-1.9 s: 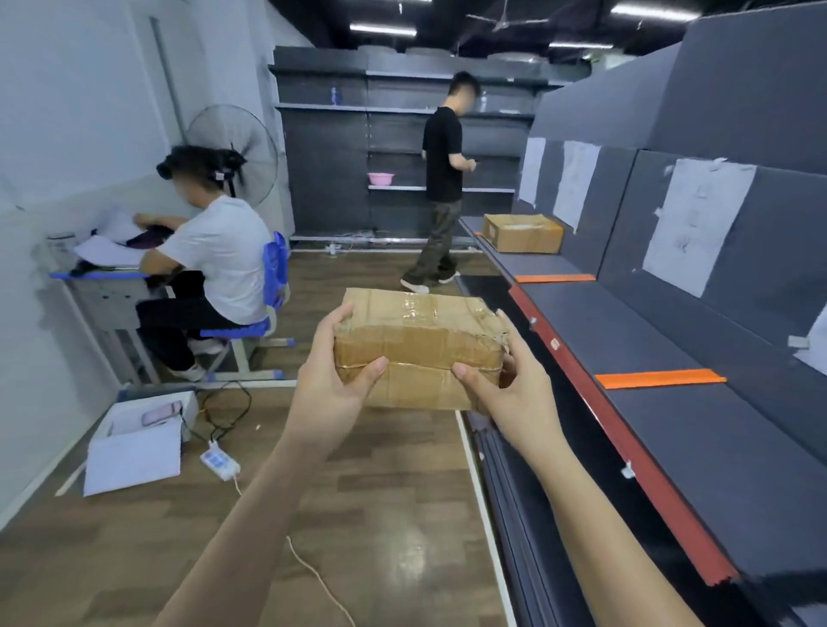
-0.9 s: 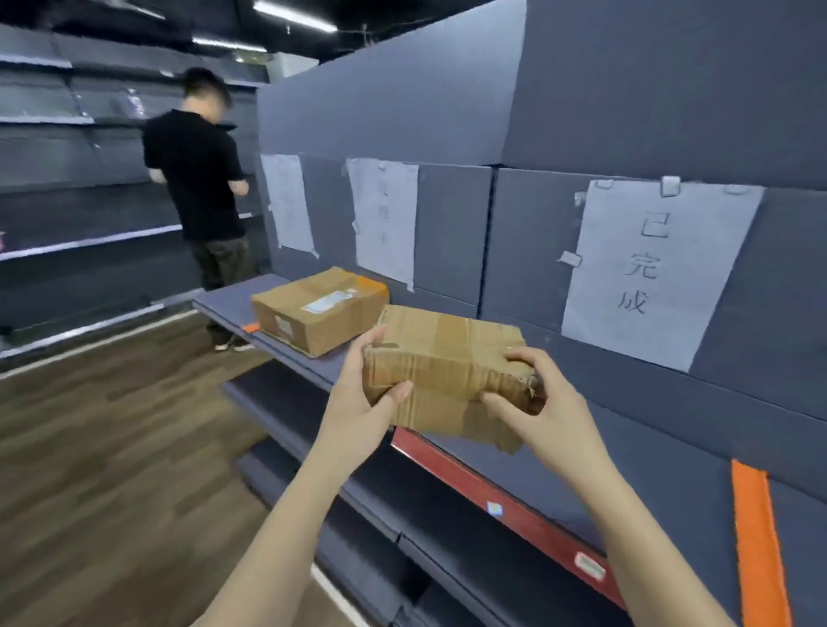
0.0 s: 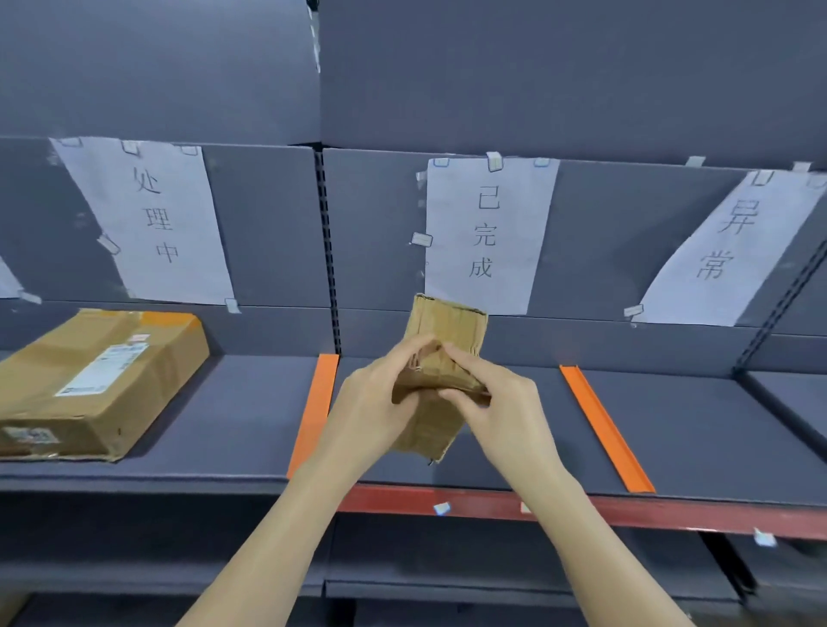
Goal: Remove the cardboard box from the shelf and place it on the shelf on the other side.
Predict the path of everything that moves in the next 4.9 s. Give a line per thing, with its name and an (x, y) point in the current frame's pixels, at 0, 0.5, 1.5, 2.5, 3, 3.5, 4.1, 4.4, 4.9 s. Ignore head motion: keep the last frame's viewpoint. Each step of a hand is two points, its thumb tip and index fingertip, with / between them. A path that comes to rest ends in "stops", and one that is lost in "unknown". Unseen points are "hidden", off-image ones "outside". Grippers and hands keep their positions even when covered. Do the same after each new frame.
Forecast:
small brown cardboard box with clear tape: (439, 375) (448, 358) (529, 354) (266, 406) outside outside outside outside outside
left hand: (420, 386)/(438, 328) (412, 393)/(410, 347) (437, 348)/(403, 307) (203, 449)/(188, 387) outside outside outside outside outside
right hand: (441, 387)/(439, 337) (497, 398)/(517, 372) (531, 361)/(595, 343) (311, 441)/(314, 380) outside outside outside outside/(8, 357) outside/(41, 335)

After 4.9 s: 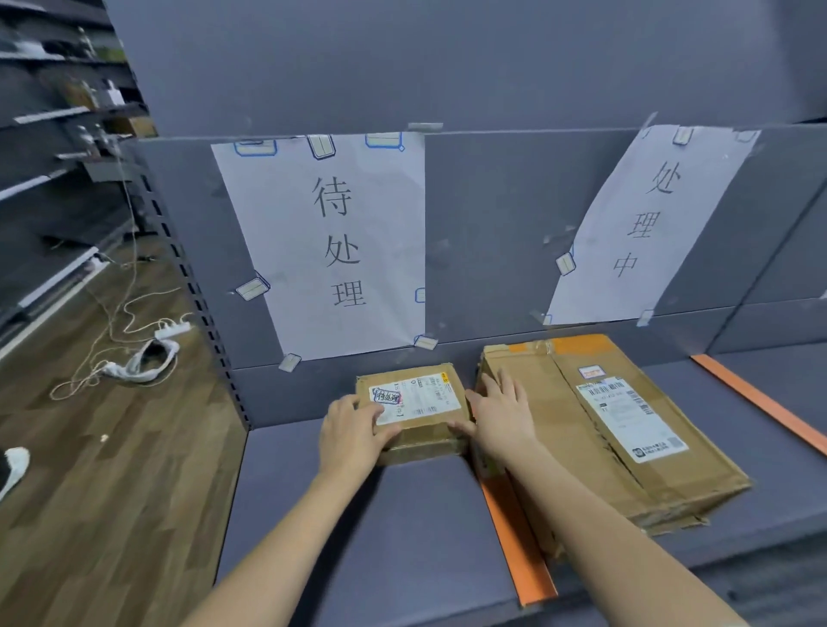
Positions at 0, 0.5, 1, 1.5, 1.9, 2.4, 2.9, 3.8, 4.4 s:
left hand: (399, 421)/(383, 404) (535, 373)/(525, 346) outside outside outside outside outside outside outside
right hand: (447, 414)/(466, 388) (552, 377)/(558, 357) outside outside outside outside outside outside outside

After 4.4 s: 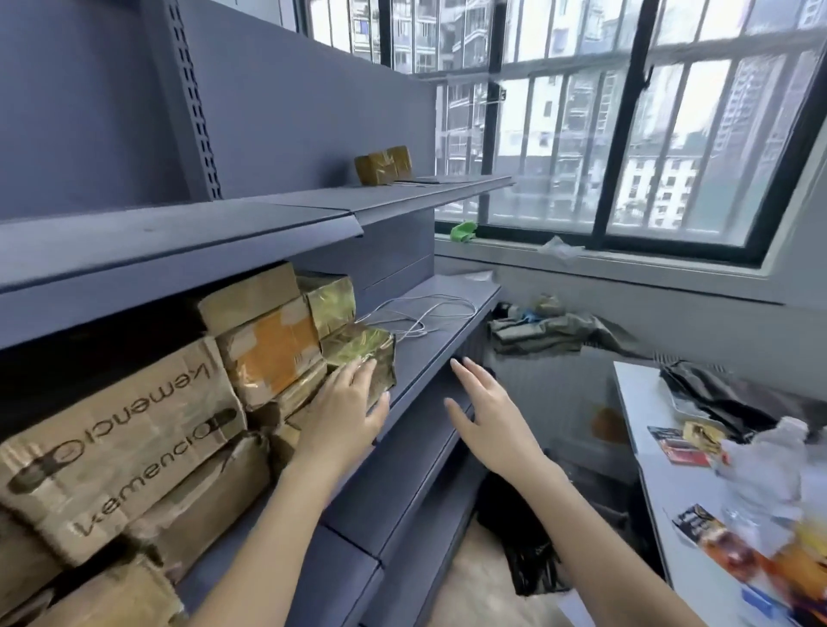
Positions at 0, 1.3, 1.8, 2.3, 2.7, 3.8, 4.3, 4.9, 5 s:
flat cardboard box with yellow-green tape: (329, 305) (324, 295) (327, 292) (387, 266) (428, 289) hidden hidden hidden hidden
left hand: (388, 386)/(372, 347) (334, 323)/(299, 309) (318, 308)/(286, 292) (381, 288)/(351, 271) (434, 311)/(402, 295) unknown
right hand: (445, 396)/(453, 353) (337, 309)/(336, 268) (339, 306)/(337, 277) (398, 285)/(392, 254) (444, 304)/(433, 264) unknown

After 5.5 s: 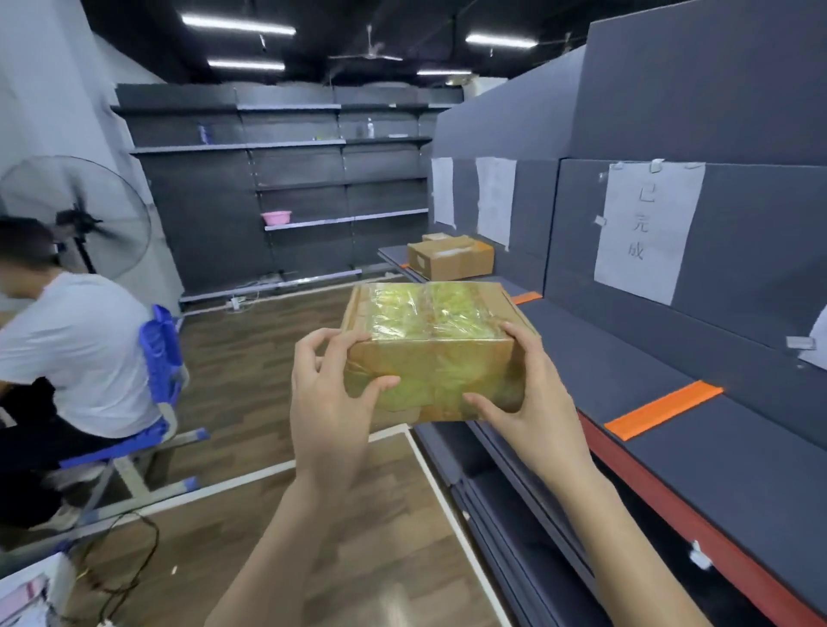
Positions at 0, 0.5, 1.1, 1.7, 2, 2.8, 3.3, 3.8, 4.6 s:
flat cardboard box with yellow-green tape: (433, 350) (497, 277) (548, 280) (552, 286) (563, 272) (553, 277) (455, 263) (387, 240) (408, 228)
left hand: (396, 374)/(372, 333) (458, 263)/(451, 237) (495, 249)/(510, 210) (511, 225)/(527, 215) (513, 218)/(520, 223) (504, 267)/(508, 250) (424, 257)/(424, 240) (362, 232)/(362, 221) (390, 217)/(392, 208)
right hand: (462, 393)/(499, 318) (488, 306)/(520, 249) (523, 289)/(555, 248) (537, 251)/(592, 246) (545, 245)/(607, 253) (538, 258)/(565, 242) (448, 246)/(456, 238) (378, 230)/(382, 219) (400, 219)/(406, 212)

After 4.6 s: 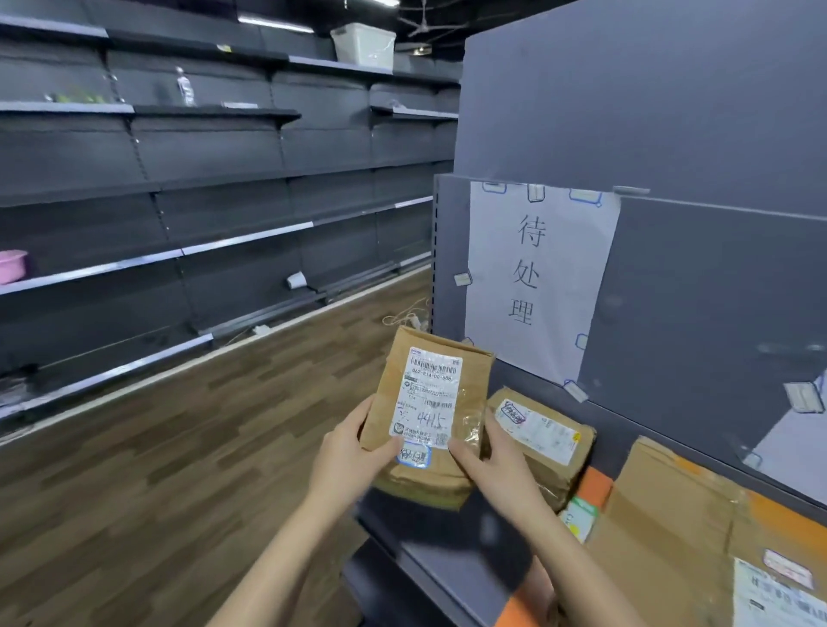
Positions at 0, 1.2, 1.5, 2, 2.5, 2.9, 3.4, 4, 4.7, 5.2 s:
flat cardboard box with yellow-green tape: (428, 414) (452, 401) (452, 401) hidden hidden hidden hidden hidden hidden hidden
left hand: (402, 441)/(399, 398) (495, 375)/(515, 347) outside unknown
right hand: (445, 442)/(455, 402) (512, 417)/(550, 404) outside unknown

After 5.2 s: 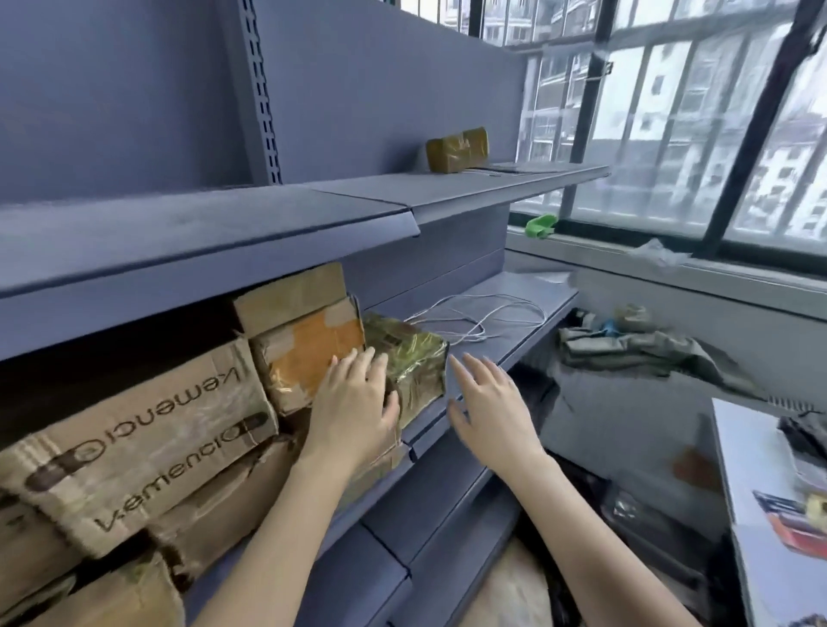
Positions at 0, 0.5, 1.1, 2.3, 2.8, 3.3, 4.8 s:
worn printed cardboard box with yellow-green tape: (407, 365) (400, 355) (412, 338) (529, 335) (487, 620) hidden hidden
left hand: (397, 383)/(385, 341) (418, 355)/(393, 339) (425, 330)/(400, 321) (531, 293)/(497, 304) outside unknown
right hand: (450, 402)/(453, 357) (417, 346)/(401, 323) (436, 326)/(415, 322) (550, 263)/(499, 285) (542, 462)/(382, 541) unknown

